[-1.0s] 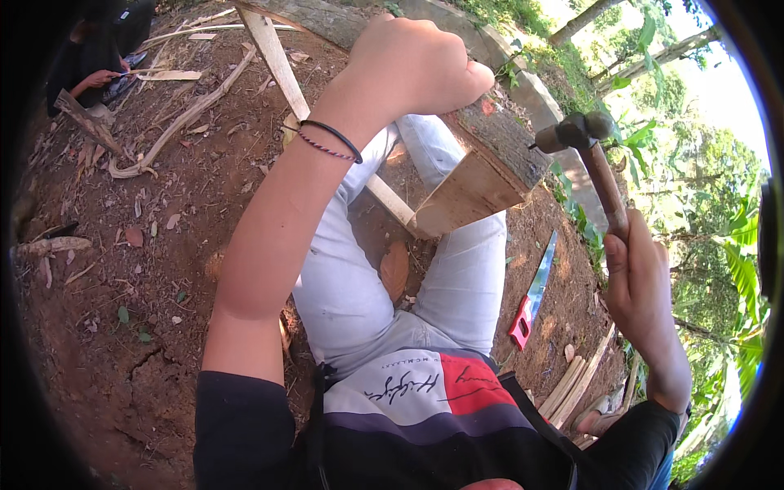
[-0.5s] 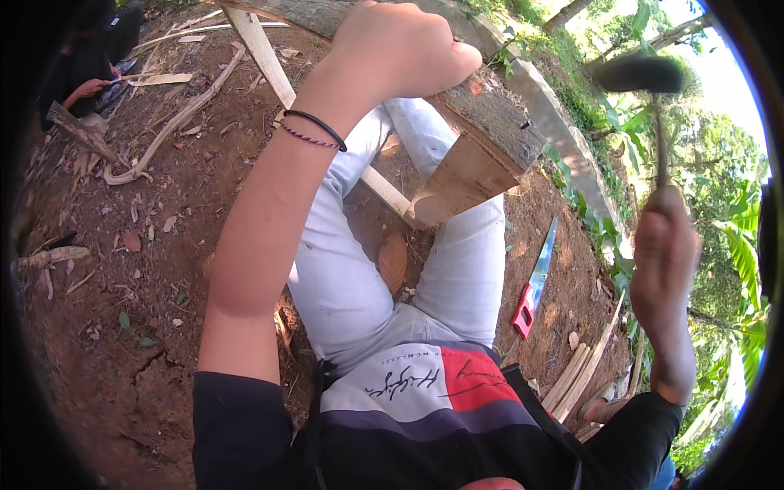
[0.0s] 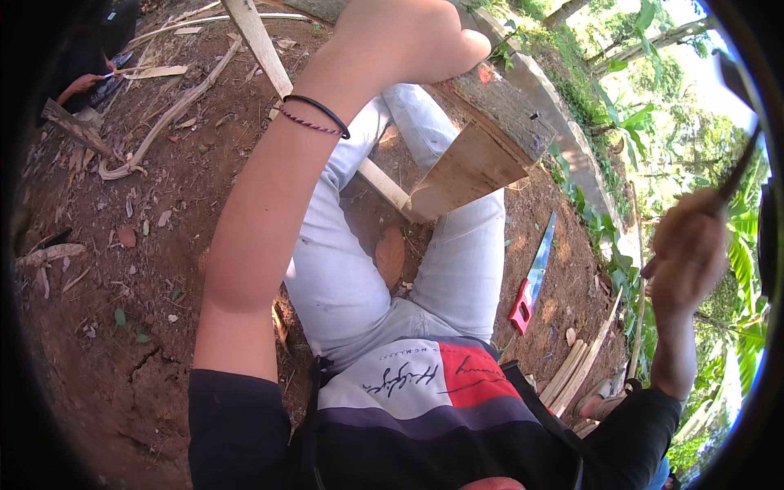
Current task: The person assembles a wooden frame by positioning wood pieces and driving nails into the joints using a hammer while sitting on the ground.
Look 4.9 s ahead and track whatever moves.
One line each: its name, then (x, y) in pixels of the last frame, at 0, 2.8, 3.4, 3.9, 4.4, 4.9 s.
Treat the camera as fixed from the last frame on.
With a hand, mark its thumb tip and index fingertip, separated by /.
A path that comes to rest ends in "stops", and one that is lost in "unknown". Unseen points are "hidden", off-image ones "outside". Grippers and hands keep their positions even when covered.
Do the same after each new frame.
wooden frame: (472, 135) (360, 272) (327, 249) (326, 250) (284, 239) (259, 159)
left hand: (462, 48)/(434, 52) (260, 243)/(237, 252) (302, 312)/(272, 283) (390, 243)/(379, 218) (364, 240)/(361, 221) (359, 195)/(386, 173)
right hand: (680, 198)/(671, 208) (507, 259)/(510, 256) (393, 194)/(404, 190) (418, 180)/(413, 187) (413, 170)/(396, 184) (445, 169)/(419, 172)

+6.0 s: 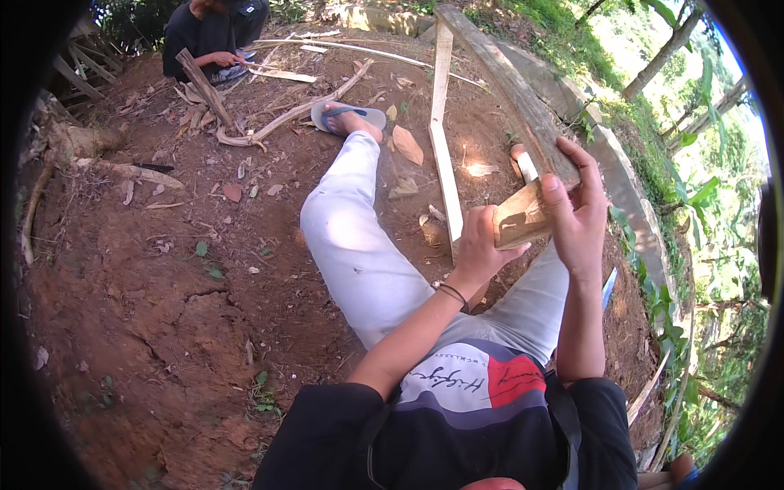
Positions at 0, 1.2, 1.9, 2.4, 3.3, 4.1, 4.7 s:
wooden frame: (521, 196) (495, 186) (500, 209) (505, 217) (500, 226) (507, 244) (509, 246)
left hand: (525, 247)/(497, 209) (490, 114)/(511, 126) (535, 171)/(509, 156) (544, 181)/(514, 163) (534, 182)/(501, 161) (533, 161)/(493, 143) (532, 159)/(503, 141)
right hand: (549, 179)/(564, 148) (478, 265)/(512, 203) (478, 253)/(514, 203) (471, 257)/(512, 202) (464, 260)/(507, 201) (574, 393)/(576, 389) (581, 374)/(580, 375)

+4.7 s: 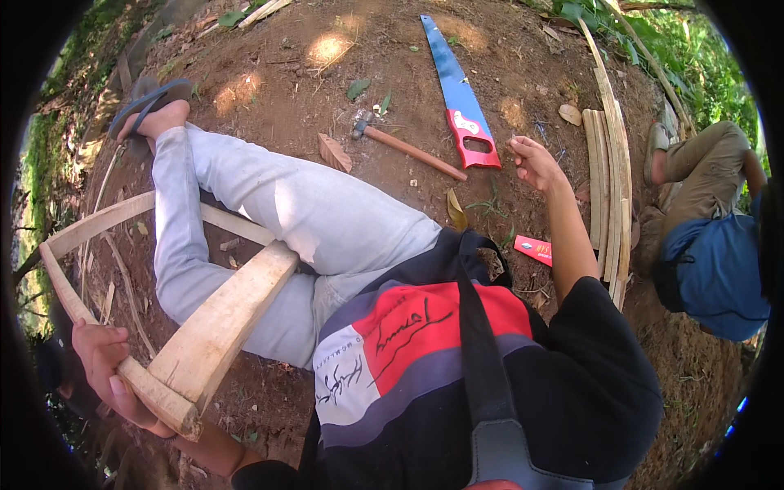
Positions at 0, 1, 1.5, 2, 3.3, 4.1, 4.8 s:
wooden frame: (218, 321) (175, 360) (189, 354) (195, 360) (104, 338) (95, 335) (92, 348)
metal nail: (513, 142) (141, 364) (143, 352) (166, 373) (159, 374) (155, 388) (143, 398)
left hand: (118, 377)/(115, 349) (126, 315)/(115, 304) (108, 312)/(92, 302) (115, 314)/(105, 313) (188, 396)/(174, 383) (181, 402)/(168, 384) (161, 405)/(160, 392)
right hand: (509, 146)/(509, 147) (151, 367)/(117, 351) (137, 346)/(105, 341) (163, 360)/(117, 365) (243, 380)/(167, 301) (233, 382)/(136, 305) (232, 386)/(134, 307)

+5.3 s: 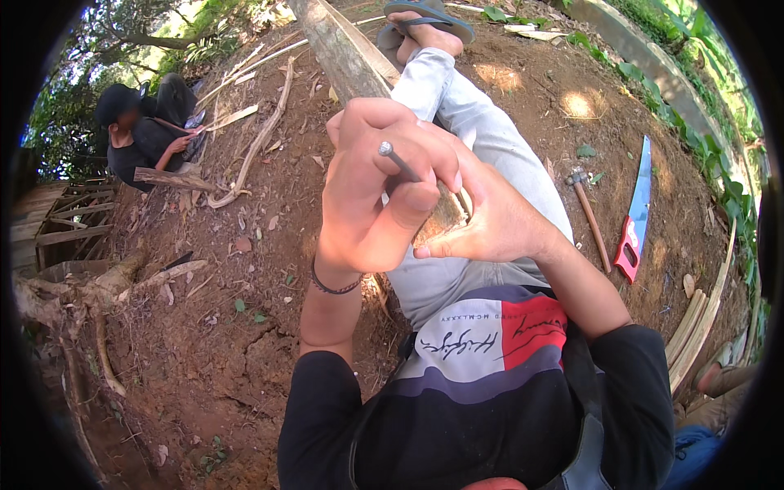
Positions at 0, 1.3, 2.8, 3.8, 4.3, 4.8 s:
wooden frame: (355, 73) (354, 79) (328, 77) (329, 78) (331, 71) (326, 75)
hammer with wooden handle: (590, 218) (590, 218) (559, 148) (575, 172) (581, 127) (600, 92)
metal nail: (398, 160) (416, 181) (458, 179) (455, 185) (461, 182) (459, 180)
left hand: (447, 195)/(430, 180) (450, 218)/(428, 196) (457, 208)/(435, 203) (458, 210)/(429, 209) (464, 213)/(432, 208) (457, 205)/(431, 202)
right hand: (419, 257)/(418, 120) (420, 256)/(427, 118) (724, 243)/(696, 155) (727, 264)/(708, 171) (718, 250)/(699, 177) (724, 247)/(705, 173)

